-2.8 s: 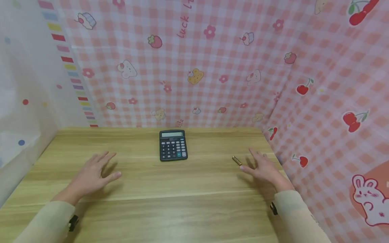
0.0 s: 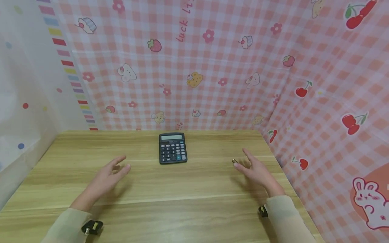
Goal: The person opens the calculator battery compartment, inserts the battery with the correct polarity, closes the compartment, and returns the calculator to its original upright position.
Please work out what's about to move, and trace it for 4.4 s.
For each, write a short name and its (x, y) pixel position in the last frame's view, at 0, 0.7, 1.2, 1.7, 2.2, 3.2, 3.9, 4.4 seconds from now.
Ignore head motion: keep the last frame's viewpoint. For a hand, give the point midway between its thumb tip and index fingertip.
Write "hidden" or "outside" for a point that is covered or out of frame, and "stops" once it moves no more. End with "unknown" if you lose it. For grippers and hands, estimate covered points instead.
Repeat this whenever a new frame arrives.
left hand: (131, 159) (134, 159) (136, 160) (138, 160) (141, 160) (143, 162) (147, 162) (151, 162)
right hand: (236, 154) (232, 153) (229, 152) (225, 153) (222, 153) (217, 154) (213, 156) (209, 157)

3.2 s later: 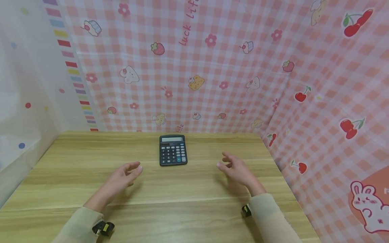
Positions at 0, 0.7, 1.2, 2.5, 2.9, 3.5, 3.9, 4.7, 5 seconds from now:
left hand: (144, 163) (148, 163) (151, 163) (158, 162) (161, 162) (164, 162) (163, 160) stops
right hand: (217, 156) (213, 158) (209, 159) (203, 161) (202, 160) (205, 158) (204, 159) (200, 159) (198, 158)

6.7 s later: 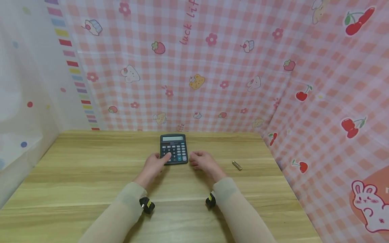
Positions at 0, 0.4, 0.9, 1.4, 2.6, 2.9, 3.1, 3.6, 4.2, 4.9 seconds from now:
right hand: (190, 152) (189, 153) (188, 156) (190, 156) (190, 156) (191, 157) (191, 157) (192, 157) (192, 158) (193, 160)

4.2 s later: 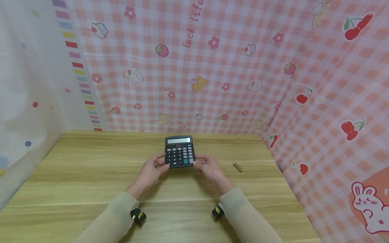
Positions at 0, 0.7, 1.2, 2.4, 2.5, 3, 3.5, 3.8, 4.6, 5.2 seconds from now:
left hand: (167, 158) (167, 159) (166, 160) (165, 161) (165, 162) (166, 164) (165, 164) stops
right hand: (193, 158) (194, 161) (194, 162) (193, 163) (193, 164) (194, 167) (194, 166) stops

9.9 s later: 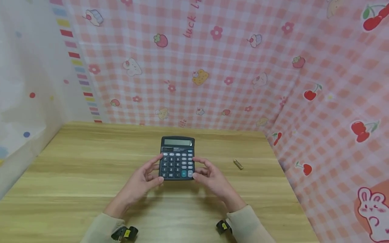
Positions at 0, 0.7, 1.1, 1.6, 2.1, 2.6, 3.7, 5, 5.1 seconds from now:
black desktop calculator: (177, 158) (180, 155) (185, 158) (184, 160) (184, 161) (185, 161) (176, 175) (175, 181) (175, 180)
left hand: (163, 164) (165, 163) (169, 163) (167, 164) (167, 165) (168, 167) (170, 172) (173, 178) (172, 178)
right hand: (192, 164) (197, 158) (204, 155) (206, 154) (206, 154) (201, 153) (194, 160) (190, 162) (191, 162)

